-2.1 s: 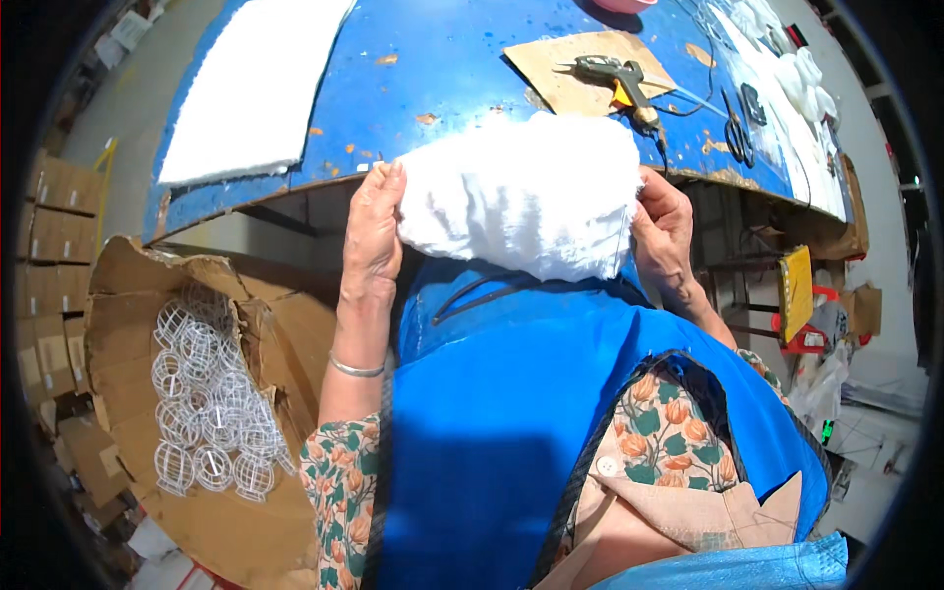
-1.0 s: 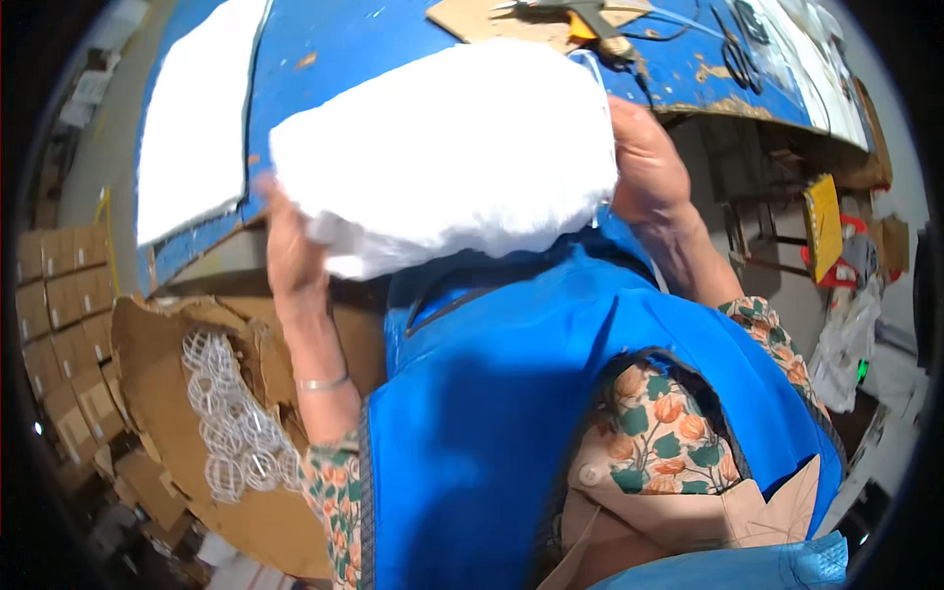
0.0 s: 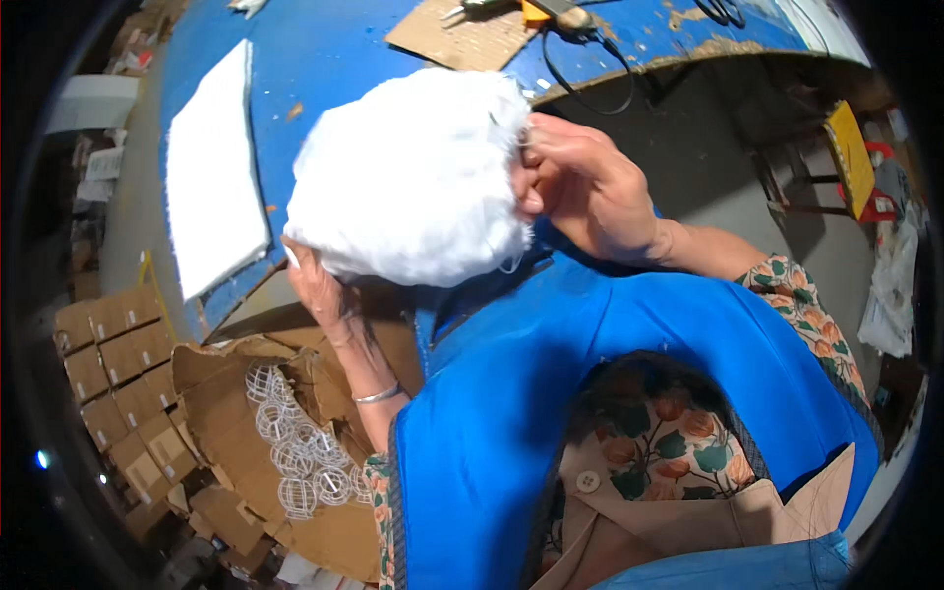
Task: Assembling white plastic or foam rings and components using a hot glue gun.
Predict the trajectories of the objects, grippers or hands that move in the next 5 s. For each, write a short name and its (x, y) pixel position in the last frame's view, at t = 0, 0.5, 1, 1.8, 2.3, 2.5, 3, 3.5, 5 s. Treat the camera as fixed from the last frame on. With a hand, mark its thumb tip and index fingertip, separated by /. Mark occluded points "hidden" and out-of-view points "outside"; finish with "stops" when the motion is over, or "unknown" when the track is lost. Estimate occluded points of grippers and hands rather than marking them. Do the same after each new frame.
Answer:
white fabric-covered wire frame: (410, 177) (447, 201) (413, 206) (405, 230) (394, 220) (389, 204) (411, 211) (387, 212) (292, 213)
left hand: (280, 240)/(310, 222) (325, 197)/(351, 185) (315, 243)/(292, 231) (297, 237)/(351, 205) (286, 265)/(309, 235) (282, 270)/(303, 235) (301, 246)/(329, 207) (295, 207)/(304, 191) (367, 245)/(327, 215)
right hand: (543, 140)/(524, 173) (559, 236)/(545, 194) (499, 274)/(517, 244) (485, 329)/(502, 277) (507, 222)/(485, 190) (494, 219)/(480, 201) (490, 180)/(481, 199) (483, 247)/(507, 229) (526, 113)/(489, 124)

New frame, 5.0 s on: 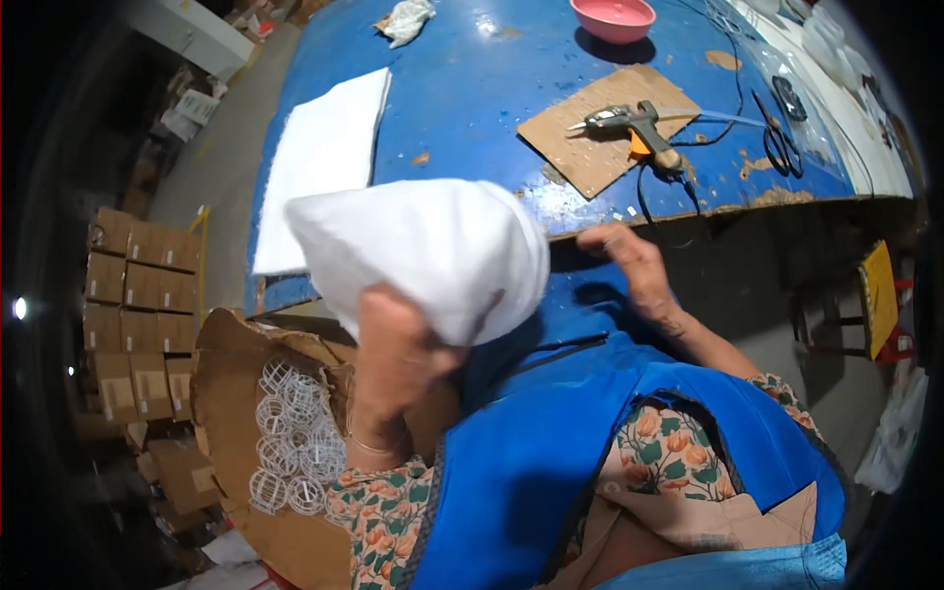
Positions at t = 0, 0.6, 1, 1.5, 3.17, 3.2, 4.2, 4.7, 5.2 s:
white fabric-covered wire frame: (428, 254) (480, 143) (479, 174) (478, 177) (487, 186) (483, 187) (460, 193) (461, 195) (478, 201)
left hand: (478, 302)/(461, 268) (478, 200)/(482, 195) (497, 257)/(459, 228) (418, 150)/(418, 159) (441, 247)/(431, 248) (440, 245)/(429, 246) (424, 246)/(411, 233) (410, 184)/(404, 183) (412, 162)/(420, 173)
right hand: (619, 233)/(584, 232) (498, 83)/(493, 64) (550, 128)/(531, 99) (495, 113)/(489, 122) (561, 187)/(568, 164) (563, 192)/(570, 168) (546, 200)/(538, 177) (496, 148)/(489, 134) (506, 134)/(508, 145)

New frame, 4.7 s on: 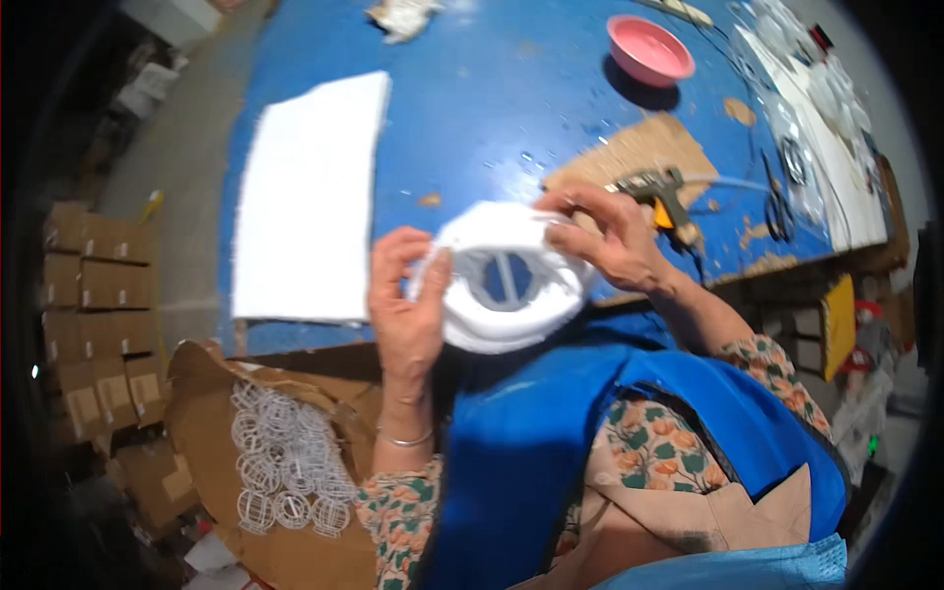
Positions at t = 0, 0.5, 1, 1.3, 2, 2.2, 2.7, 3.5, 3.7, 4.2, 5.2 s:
white fabric-covered wire frame: (506, 277) (517, 277) (512, 277) (520, 266) (513, 260) (527, 240) (528, 258) (530, 241) (541, 245) (547, 238) (542, 229)
left hand: (445, 253)/(437, 249) (443, 221)/(450, 233) (420, 237)/(416, 239) (489, 306)/(470, 276) (525, 324)/(515, 320) (518, 321)/(510, 305) (462, 297)/(475, 279) (481, 307)/(476, 299) (484, 315)/(471, 290) (485, 281)/(486, 259) (456, 260)/(446, 253)
right hand: (552, 235)/(539, 209) (554, 206)/(551, 215) (536, 198)/(540, 207) (566, 210)/(574, 188) (539, 268)/(537, 223) (539, 340)/(545, 304) (566, 267)/(581, 241) (553, 317)/(562, 291) (551, 323)/(557, 299) (577, 293)/(591, 272) (580, 240)/(586, 222)

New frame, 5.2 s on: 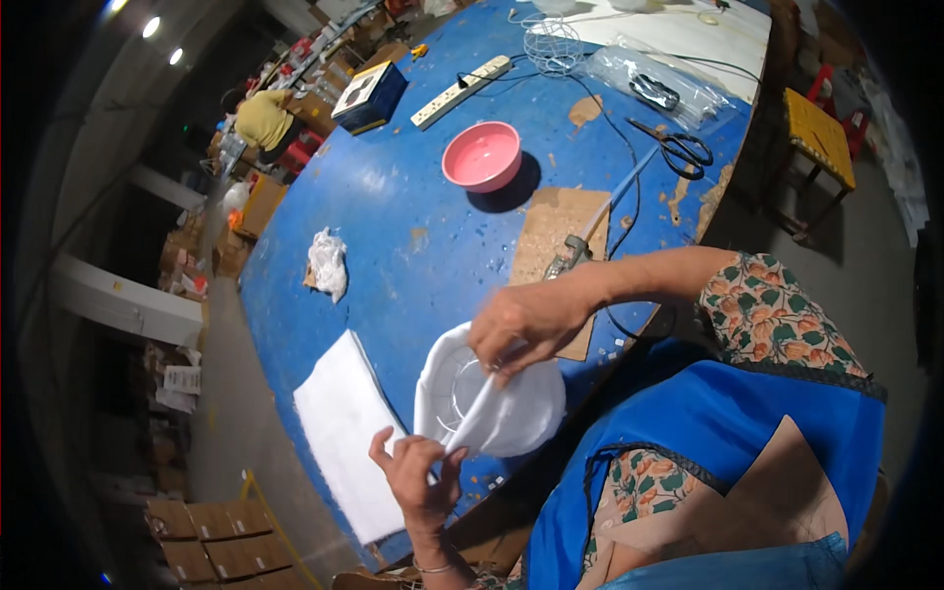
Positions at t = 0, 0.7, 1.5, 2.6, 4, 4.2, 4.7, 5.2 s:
white fabric-covered wire frame: (487, 395) (491, 395) (474, 408) (491, 413) (489, 413) (494, 405) (457, 430) (457, 430)
dark green hot glue gun: (569, 257) (569, 257) (569, 257) (569, 257) (551, 337) (515, 331) (490, 363) (526, 306)
left hand: (457, 446)/(442, 450) (510, 432)/(498, 438) (498, 445)/(489, 443) (441, 428)/(444, 426) (442, 442)/(436, 441) (442, 439)/(433, 438) (521, 386)/(489, 379) (486, 409)/(467, 413)
right hand: (509, 387)/(506, 371) (537, 427)/(539, 400) (534, 442)/(531, 415) (568, 466)/(554, 442) (576, 392)/(512, 345) (531, 398)/(496, 344) (518, 427)/(503, 395) (533, 415)/(519, 378)

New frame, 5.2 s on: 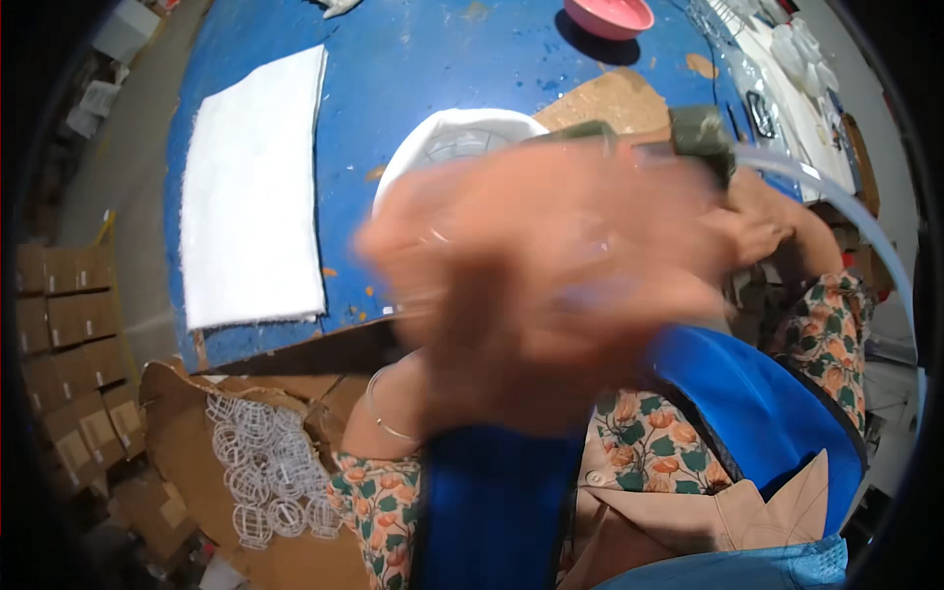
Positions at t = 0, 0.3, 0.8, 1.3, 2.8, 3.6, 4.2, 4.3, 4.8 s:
white fabric-covered wire frame: (457, 145) (476, 199) (460, 214) (468, 209) (476, 196) (479, 195) (483, 192) (490, 188) (494, 183)
dark green hot glue gun: (649, 133) (549, 143) (540, 182) (536, 183) (532, 128) (530, 126) (546, 113) (536, 112) (557, 109)
left hand: (618, 195)/(577, 179) (412, 215)/(388, 220) (404, 243)/(390, 248) (407, 240)/(394, 242) (399, 199)/(390, 191) (404, 189)/(402, 187) (407, 182)/(405, 178) (410, 176)/(408, 172) (413, 169)/(412, 169)
right hand: (613, 251)/(587, 195) (556, 220)/(534, 160) (576, 250)/(552, 203) (567, 258)/(541, 211) (552, 191)/(539, 148) (537, 186)/(530, 140) (553, 173)/(545, 131) (541, 168)/(534, 119) (561, 172)/(550, 116)

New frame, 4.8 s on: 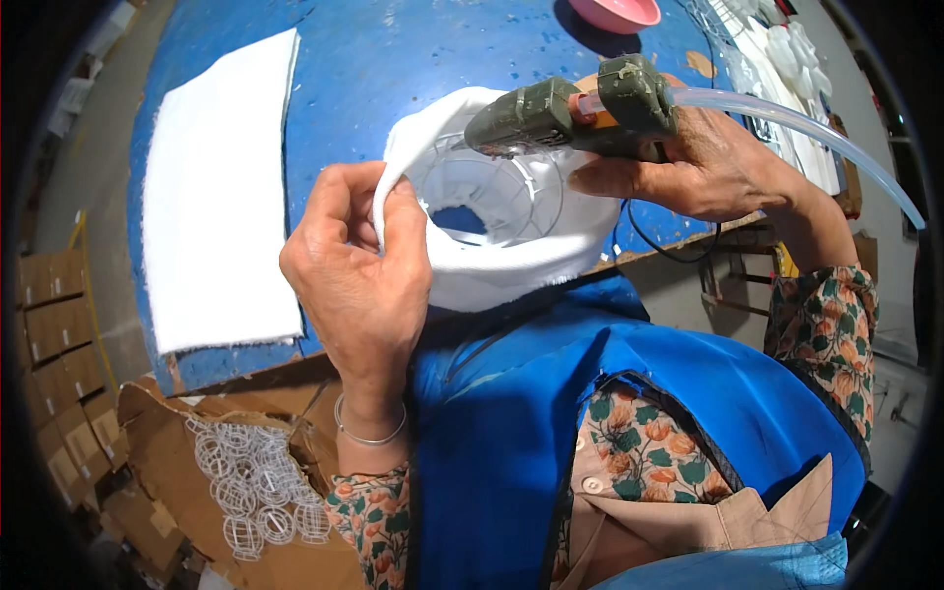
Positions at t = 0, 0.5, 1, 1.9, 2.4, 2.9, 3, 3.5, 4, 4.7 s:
white fabric-covered wire frame: (494, 201) (493, 201) (492, 201) (489, 204) (476, 209) (469, 216) (466, 221) (442, 235) (494, 258) (508, 283)
dark green hot glue gun: (575, 115) (604, 115) (591, 116) (635, 145) (645, 158) (595, 135) (603, 136) stops
left hand: (397, 184)/(395, 182) (395, 184)/(392, 183) (396, 188)/(393, 183) (394, 195)/(389, 183) (381, 201)/(378, 188) (345, 223)/(293, 201) (364, 270)/(308, 247) (363, 274)/(351, 259) (411, 262)/(390, 239) (511, 341)/(501, 333)
right hand: (580, 195)/(561, 120) (611, 182)/(586, 126) (599, 184)/(585, 128) (639, 214)/(622, 146) (664, 203)/(641, 144) (621, 144)/(635, 146) (633, 125)/(631, 112) (404, 144)/(366, 131) (494, 245)/(456, 162) (584, 304)/(506, 237)

